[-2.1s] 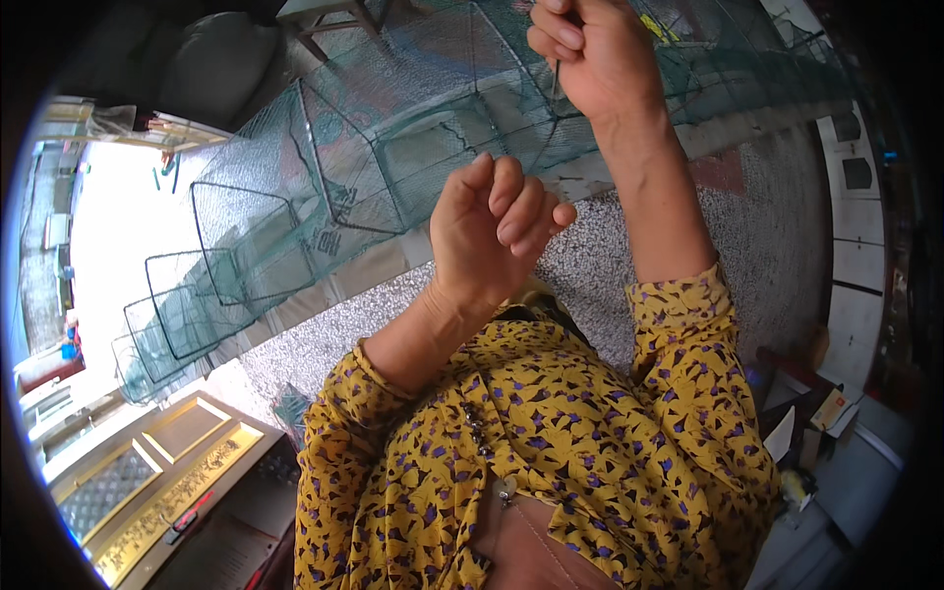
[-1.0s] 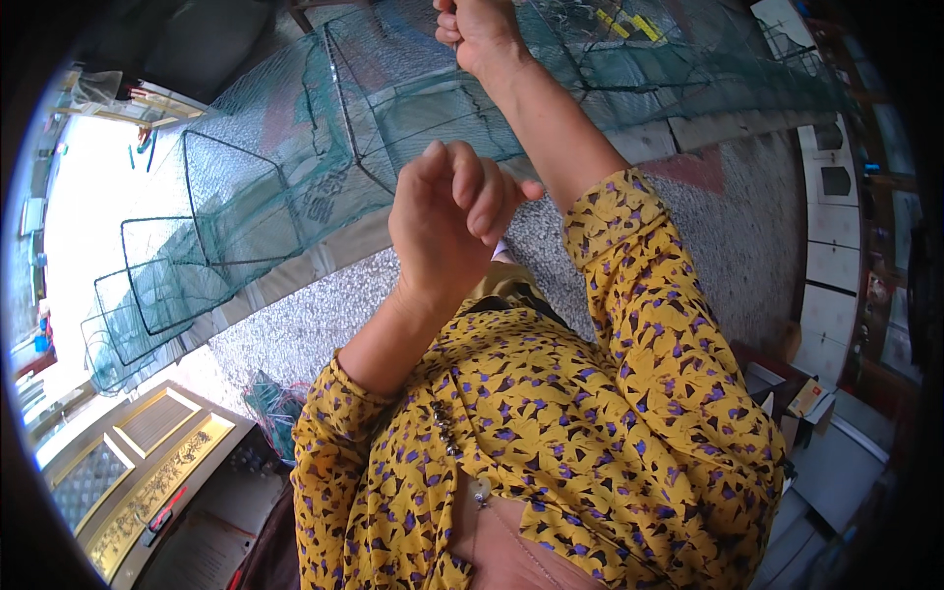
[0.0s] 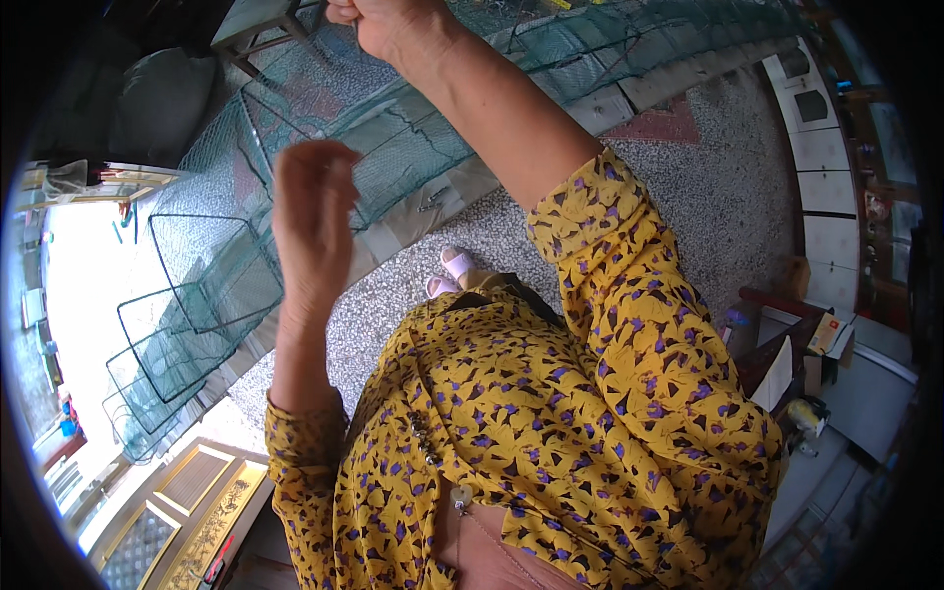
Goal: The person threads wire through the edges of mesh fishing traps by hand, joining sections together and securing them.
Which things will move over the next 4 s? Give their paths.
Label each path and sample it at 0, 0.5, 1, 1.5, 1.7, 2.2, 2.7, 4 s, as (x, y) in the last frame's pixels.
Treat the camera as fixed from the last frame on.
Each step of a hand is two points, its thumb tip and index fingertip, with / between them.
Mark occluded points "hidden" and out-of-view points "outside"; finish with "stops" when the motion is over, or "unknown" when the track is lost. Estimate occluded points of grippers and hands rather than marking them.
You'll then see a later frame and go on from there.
thin metal netting needle with thread: hidden outside (406, 71) (448, 151) (438, 136) (422, 107) hidden (307, 138)
left hand: (348, 168)/(347, 151) (346, 160)/(351, 112) (358, 126)/(372, 124) (385, 89)/(397, 101) (400, 95)/(410, 105) (400, 89)/(404, 97) (435, 129)/(439, 117) (387, 225)/(387, 217)

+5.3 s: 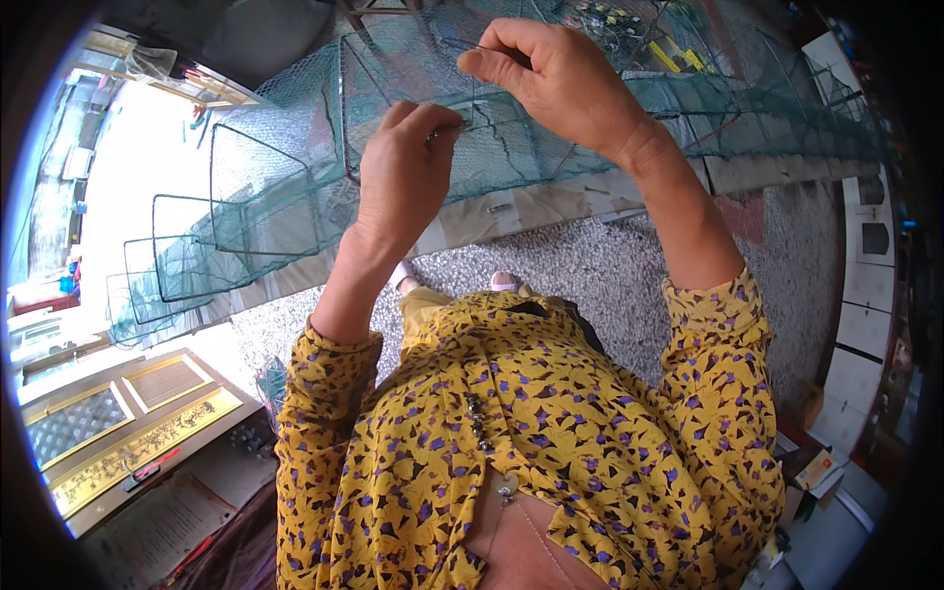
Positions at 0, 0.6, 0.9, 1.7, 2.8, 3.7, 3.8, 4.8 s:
thin metal netting needle with thread: (472, 46) (457, 49) (458, 54) (560, 134) hidden (418, 84) (444, 106) (492, 148)
small metal clip: (434, 136) hidden hidden hidden hidden (476, 135) (477, 138) (487, 132)
left hand: (446, 130)/(452, 119) (441, 133)/(444, 128) (441, 122)/(442, 114) (451, 145)/(456, 137) (454, 144)/(453, 139) (464, 144)/(468, 140) (460, 141)/(461, 139) (469, 130)/(467, 129)
right hand: (464, 63)/(493, 67) (444, 70)/(486, 76) (445, 75)/(485, 79) (507, 44)/(492, 49) outside outside outside (486, 157)/(508, 146)

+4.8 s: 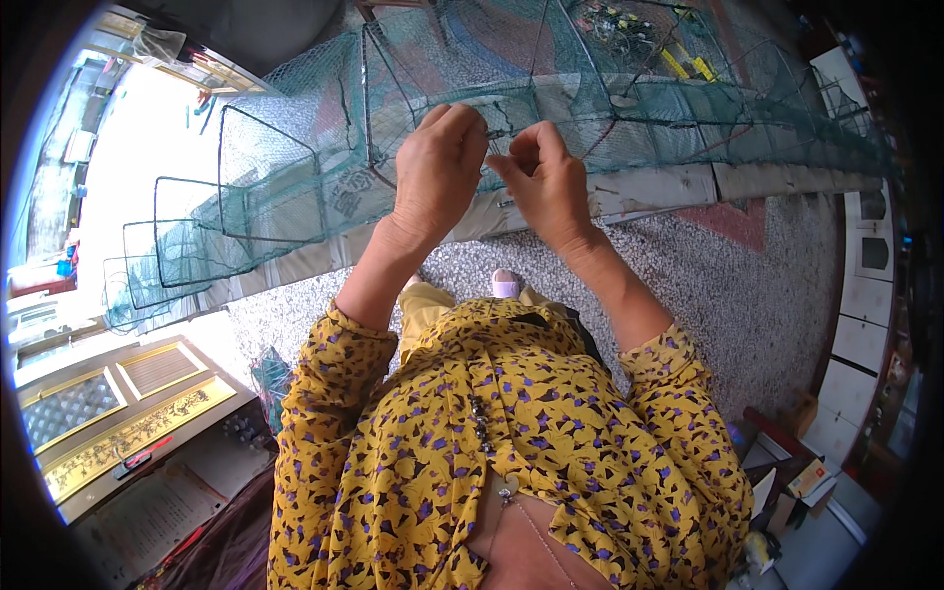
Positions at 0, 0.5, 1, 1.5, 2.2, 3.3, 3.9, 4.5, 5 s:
thin metal netting needle with thread: (499, 150) (501, 145) (487, 128) (516, 136) (422, 305) hidden (351, 231) (369, 284) hidden
small metal clip: (494, 134) (493, 135) hidden hidden hidden (395, 222) stops
left hand: (477, 132)/(476, 130) (477, 130)/(475, 131) (473, 133)/(473, 134) (476, 152)/(480, 136) (479, 147)/(482, 136) (312, 287)/(322, 275) (319, 294)/(328, 286) (365, 286)/(370, 283) (336, 282)/(346, 270)
right hand: (492, 159)/(515, 149) (496, 156)/(519, 139) (495, 135)/(503, 137) (532, 114)/(513, 101) (294, 468)/(286, 453) (325, 200)/(332, 197) (352, 218)/(347, 223) (369, 268)/(363, 262) (420, 406)/(410, 405)

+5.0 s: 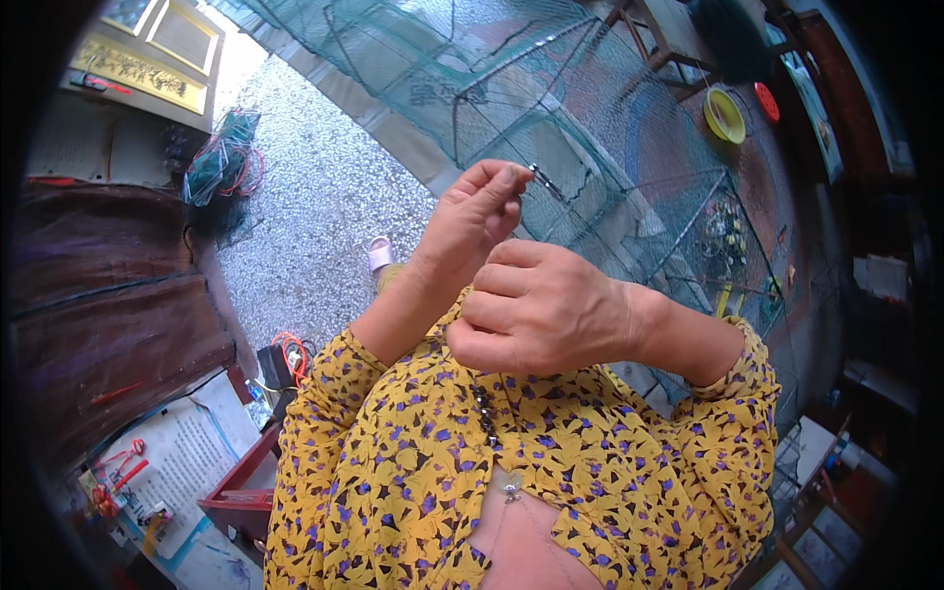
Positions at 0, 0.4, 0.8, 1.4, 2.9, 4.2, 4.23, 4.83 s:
thin metal netting needle with thread: hidden hidden hidden (601, 132) (510, 195) hidden hidden (568, 50)
left hand: (506, 168)/(519, 171) (535, 171)/(548, 159) (538, 173)/(543, 169) (548, 228)/(559, 207) (491, 190)/(496, 194) (528, 192)/(529, 180) (528, 191)/(529, 181) (531, 190)/(535, 165)
right hand: (483, 334)/(487, 327) (503, 319)/(505, 313) (666, 197)/(638, 166) (632, 162)/(630, 116) (521, 200)/(526, 195) (510, 204)/(512, 179) (516, 189)/(516, 160) (578, 85)/(585, 92)

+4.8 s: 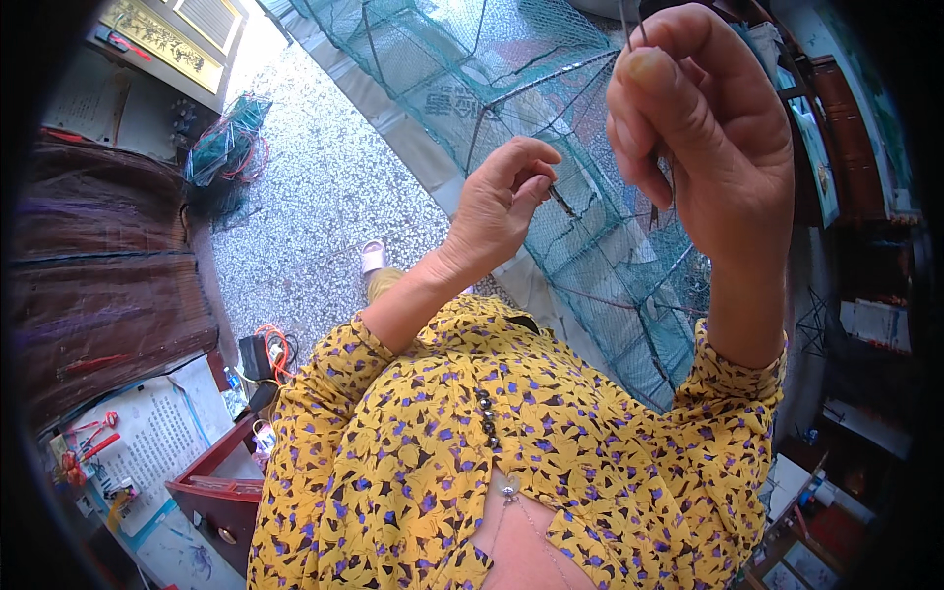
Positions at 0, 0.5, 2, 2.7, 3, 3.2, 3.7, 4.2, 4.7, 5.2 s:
thin metal netting needle with thread: (634, 32) hidden hidden (533, 221) (540, 217) (542, 220) (541, 217) (539, 214) (633, 198) (578, 172)
left hand: (548, 187)/(555, 162) (546, 186)/(554, 165) (516, 183)/(519, 180) (538, 184)/(541, 181) (552, 181)/(550, 179) (559, 190)/(560, 183) (554, 196)/(555, 191) (549, 194)/(561, 178) (545, 196)/(557, 181) (523, 185)/(530, 193)
right hand: (643, 60)/(640, 73) (689, 160)/(682, 128) (516, 215)/(511, 206) (519, 308)/(513, 300) (523, 304)/(515, 294) (526, 303)/(518, 292) (524, 292)/(521, 281) (519, 299)/(516, 288) (626, 132)/(627, 106) (603, 163)/(606, 154)

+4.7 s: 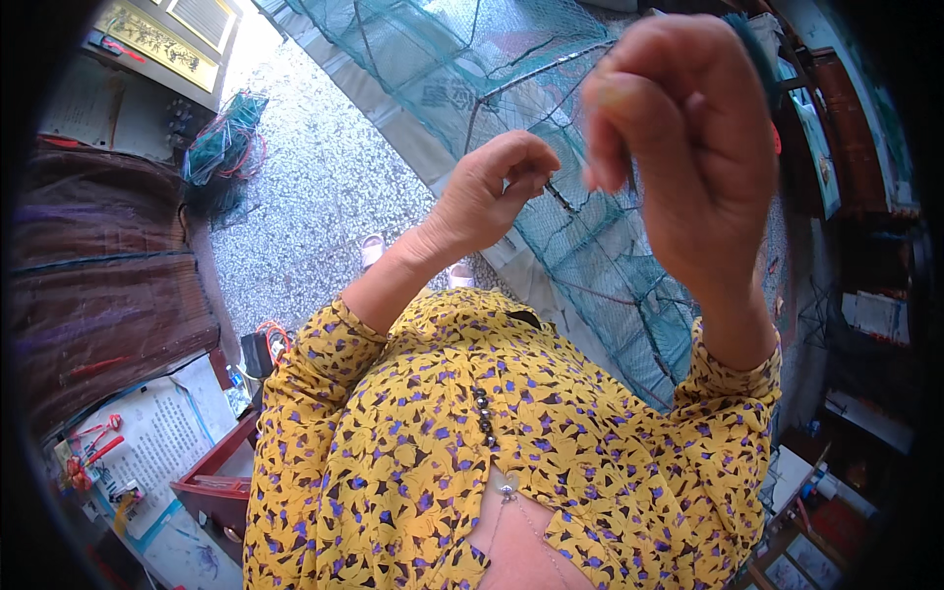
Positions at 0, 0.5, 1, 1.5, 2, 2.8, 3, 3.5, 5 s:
thin metal netting needle with thread: (631, 174) (574, 154) (549, 185) (544, 183) (608, 193) (560, 172) (536, 180) (454, 211) (685, 110)
left hand: (541, 181)/(553, 166) (519, 169)/(526, 177) (558, 207)/(556, 164) (493, 185)/(501, 190) (487, 170)/(491, 175) (487, 175)/(497, 179) (484, 177)/(496, 179) (506, 182)/(503, 172) (416, 145)/(430, 158)
right hand: (623, 109)/(623, 83) (599, 145)/(601, 136) (585, 173)/(574, 154) (590, 174)/(589, 155) (628, 191)/(631, 184) (592, 165)/(590, 163) (565, 173)/(564, 167) (496, 197)/(486, 192) (725, 133)/(709, 105)

